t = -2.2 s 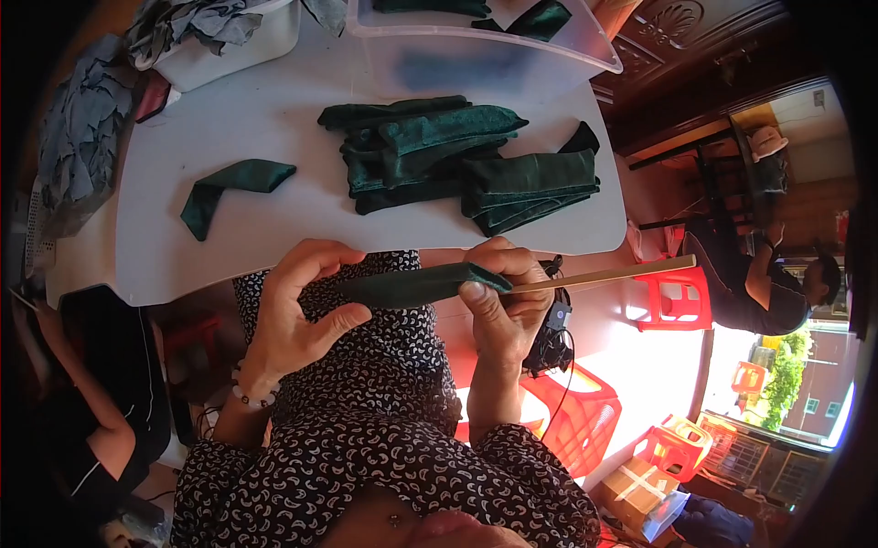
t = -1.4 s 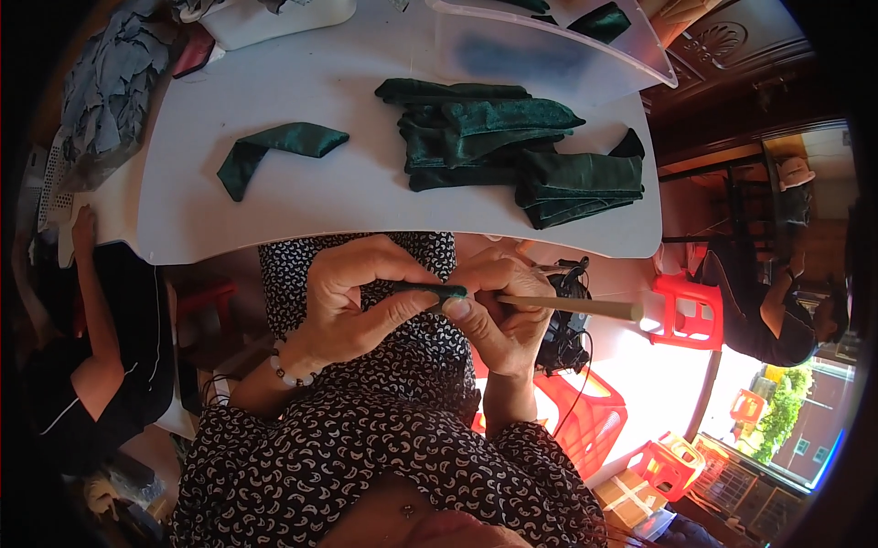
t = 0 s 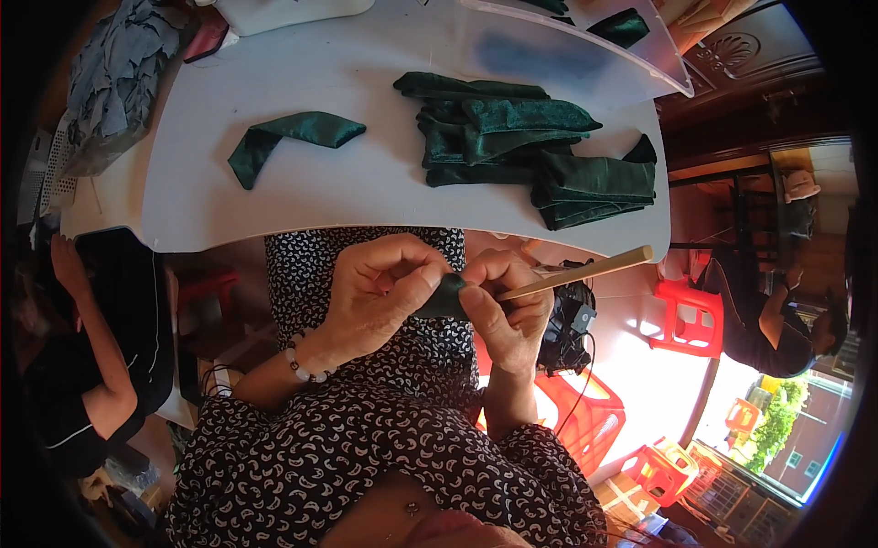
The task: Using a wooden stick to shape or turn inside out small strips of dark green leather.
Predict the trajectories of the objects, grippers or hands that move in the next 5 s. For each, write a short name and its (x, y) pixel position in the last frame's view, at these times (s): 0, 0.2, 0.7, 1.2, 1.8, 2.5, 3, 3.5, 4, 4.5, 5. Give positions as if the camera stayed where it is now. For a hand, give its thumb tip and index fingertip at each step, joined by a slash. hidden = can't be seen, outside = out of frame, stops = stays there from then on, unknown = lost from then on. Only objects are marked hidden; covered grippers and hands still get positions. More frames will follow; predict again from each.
wooden stick: (562, 278) (557, 276) (467, 261) (507, 246) (517, 268) (501, 247) (508, 231) (509, 243) (491, 236) (502, 214) (587, 243)
dark green strip: (442, 297) (440, 300) (384, 260) (316, 242) (323, 254) (395, 311) (379, 283) (386, 283) (378, 294) (365, 301) (433, 296)
left hand: (434, 282)/(441, 273) (437, 275)/(446, 260) (341, 212)/(366, 203) (245, 198)/(273, 182) (217, 214)/(233, 196) (384, 325)/(385, 268) (384, 295)/(409, 264) (383, 283)/(412, 272) (388, 282)/(413, 277) (368, 277)/(399, 281) (405, 296)/(415, 295)
right hand: (466, 289)/(469, 286) (465, 289)/(467, 283) (428, 316)/(432, 292) (449, 288)/(446, 277) (400, 294)/(408, 267) (395, 302)/(400, 275) (438, 265)/(416, 268) (405, 299)/(418, 258) (400, 292)/(409, 273) (434, 266)/(422, 254) (483, 251)/(492, 257)

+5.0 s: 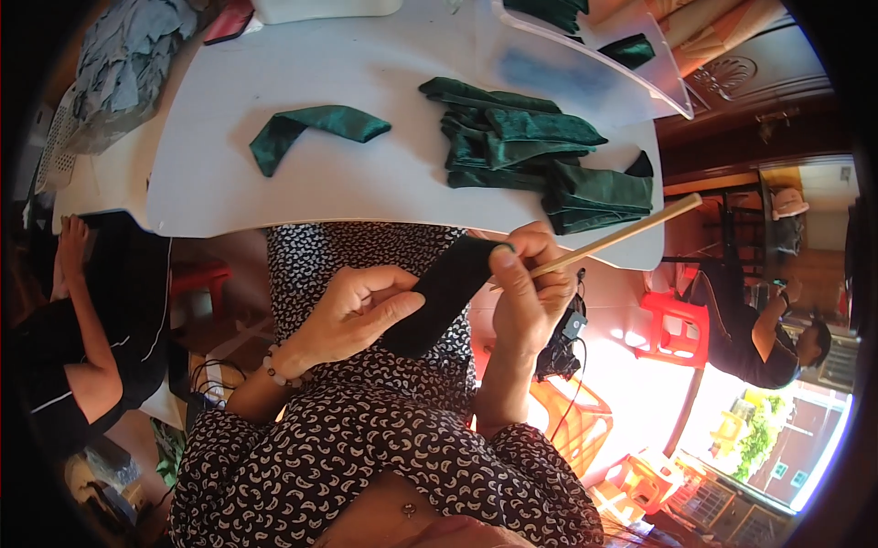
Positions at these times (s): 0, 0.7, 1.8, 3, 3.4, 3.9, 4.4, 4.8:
wooden stick: (593, 248) (732, 243) (697, 214) (561, 211) (545, 213) (458, 185) (534, 461) (493, 460)
dark green strip: (442, 295) (626, 214) (603, 179) hidden hidden hidden hidden hidden
dark green strip: hidden hidden (510, 125) (442, 208) (400, 246) (358, 258) (304, 250) (279, 288)
left hand: (416, 293)/(424, 294) (586, 265)/(573, 227) (500, 131)/(498, 112) (413, 257)/(455, 204) (389, 261)/(416, 227) (356, 273)/(364, 252) (218, 225)/(304, 242) (215, 278)/(247, 304)
right hand: (496, 252)/(503, 259) (691, 210)/(683, 211) (666, 203)/(653, 202) (473, 234)/(474, 213) (436, 241)/(441, 225) (380, 252)/(374, 239) outside outside

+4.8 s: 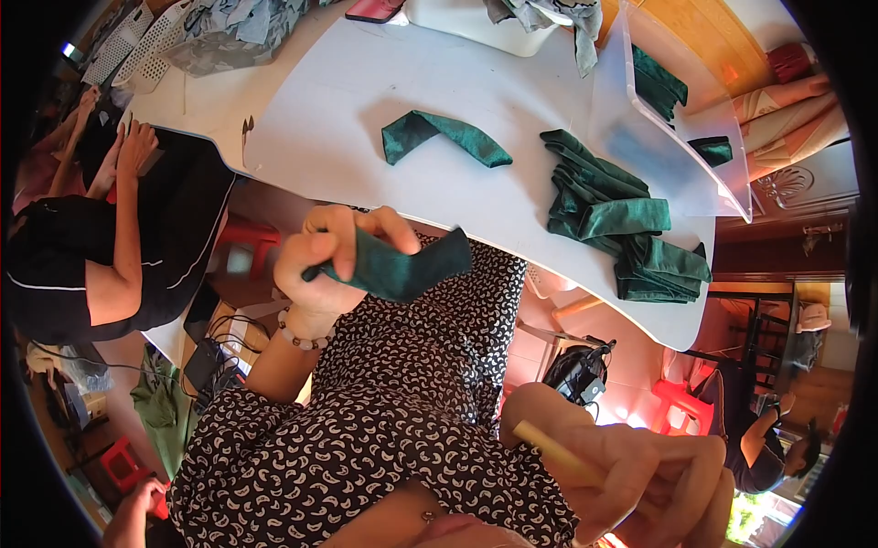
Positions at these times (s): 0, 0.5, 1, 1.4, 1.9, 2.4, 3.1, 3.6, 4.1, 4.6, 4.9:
wooden stick: (576, 466) (501, 249) (521, 287) (521, 272) (523, 228) (476, 256) (451, 302) (450, 306) (468, 294) (468, 293) (467, 305)
dark green strip: (395, 271) (394, 288) (447, 294) (442, 293) (434, 275) (400, 259) (382, 249) (384, 246) (395, 238) (401, 238) (431, 272)
left hand: (332, 238)/(350, 276) (291, 251)/(324, 292) (423, 305)/(425, 239) (429, 292)/(432, 273) (440, 295)/(436, 257) (370, 224)/(395, 211) (357, 217)/(383, 209) (359, 218)/(384, 205) (372, 219)/(398, 205) (387, 228)/(407, 215) (436, 282)/(442, 251)

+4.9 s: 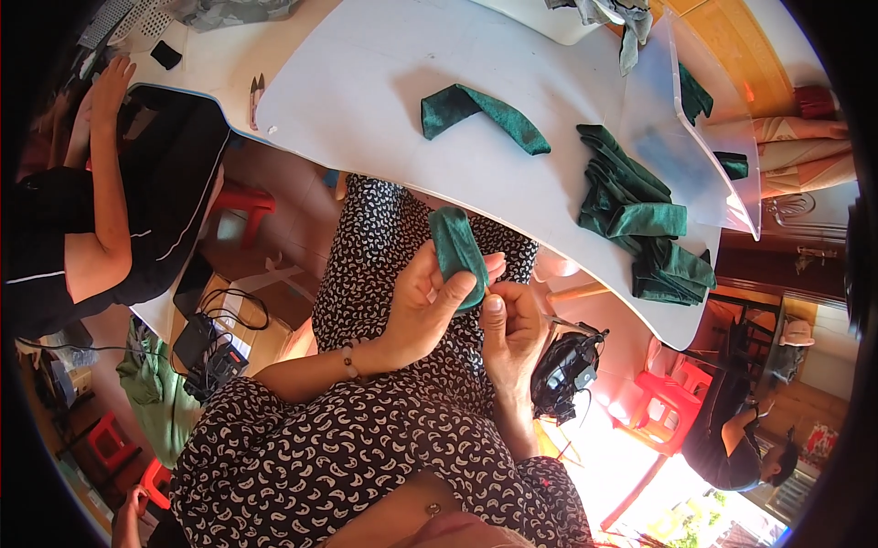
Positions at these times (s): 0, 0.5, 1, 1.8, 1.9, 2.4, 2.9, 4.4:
wooden stick: (487, 292) (482, 314) (476, 310) hidden hidden hidden hidden hidden
dark green strip: (458, 256) (466, 277) (447, 281) (455, 298) (455, 295) (447, 286) (444, 299) (447, 302)
left hand: (465, 268)/(470, 235) (449, 257)/(461, 234) (450, 277)/(460, 240) (469, 269)/(474, 253) (468, 269)/(471, 252) (461, 273)/(459, 251) (456, 289)/(463, 272) (473, 290)/(486, 272)
right hand: (491, 295)/(491, 297) (480, 308)/(481, 305) (470, 315)/(472, 308) (481, 304)/(464, 302) (479, 302)/(459, 302) (465, 308)/(476, 306) (462, 307)/(471, 305) (467, 311)/(442, 312)

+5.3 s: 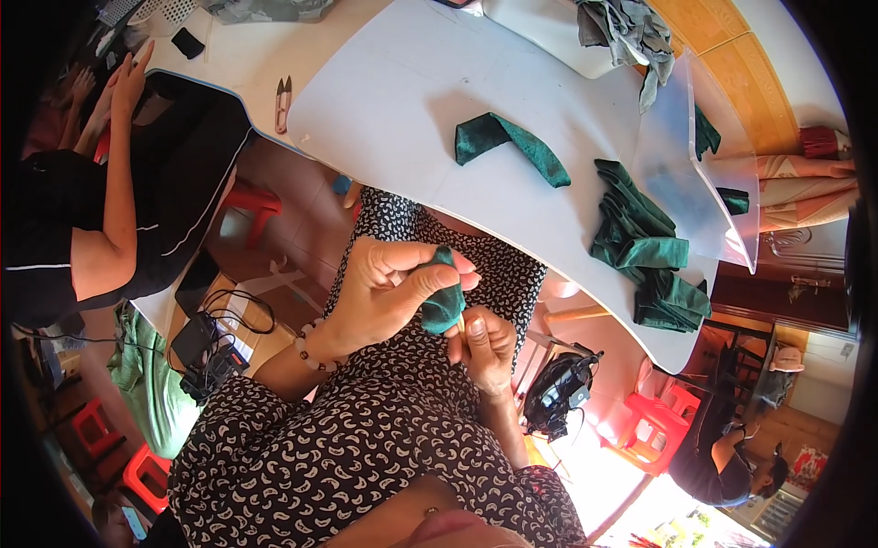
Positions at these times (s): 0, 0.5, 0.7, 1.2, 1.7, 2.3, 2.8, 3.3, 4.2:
wooden stick: (460, 323) (464, 321) (467, 314) (474, 314) (477, 313) (480, 312) hidden hidden hidden
dark green strip: (440, 295) (444, 299) (441, 287) (440, 294) (460, 285) (470, 290) (471, 306) (472, 329) (465, 317)
left hand: (458, 276)/(465, 269) (459, 282)/(468, 273) (449, 266)/(461, 253) (452, 278)/(465, 257) (477, 297)/(470, 253) (485, 279)/(484, 255) (490, 300)/(490, 281) (488, 314)/(478, 306) (484, 302)/(484, 285)
right hand: (464, 326)/(451, 333) (476, 314)/(455, 325) (482, 316)/(462, 332) (481, 321)/(465, 332) (470, 315)/(455, 325) (481, 316)/(461, 326) (481, 322)/(461, 326) (479, 328)/(453, 332) (486, 313)/(465, 322)

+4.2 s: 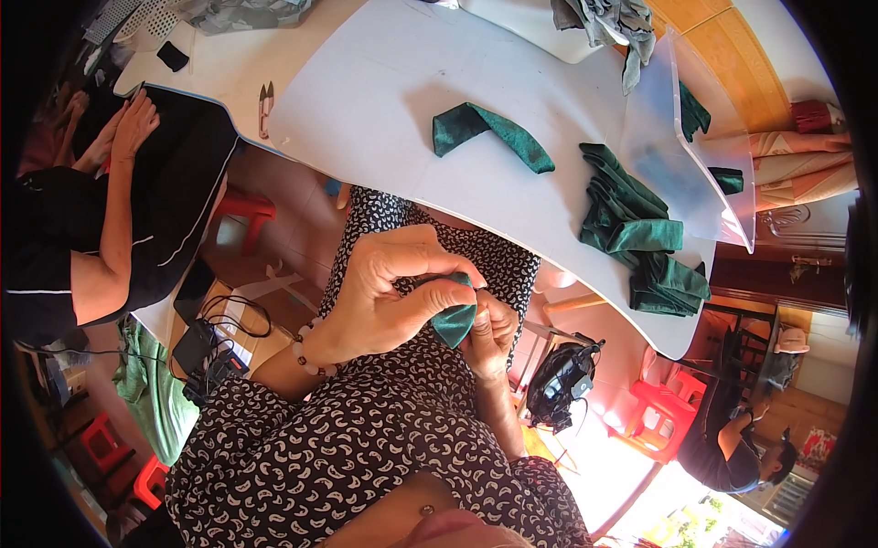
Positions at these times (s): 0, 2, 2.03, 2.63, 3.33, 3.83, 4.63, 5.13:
wooden stick: hidden (486, 241) (485, 245) (483, 260) (489, 256) (520, 332) (523, 284) (550, 281)
dark green strip: (451, 310) (430, 290) (428, 297) (424, 298) (419, 302) (422, 304) (426, 305) (436, 313)
left hand: (470, 293)/(469, 276) (450, 302)/(456, 271) (450, 302)/(455, 271) (418, 289)/(427, 269) (433, 301)/(438, 283) (434, 305)/(443, 285) (436, 311)/(443, 291) (434, 315)/(438, 289)
right hand: (476, 306)/(457, 315) (464, 299)/(464, 259) (454, 299)/(456, 265) (449, 292)/(449, 283) (447, 288)/(448, 286) (457, 306)/(468, 294) (466, 300)/(475, 271) (476, 291)/(470, 290)

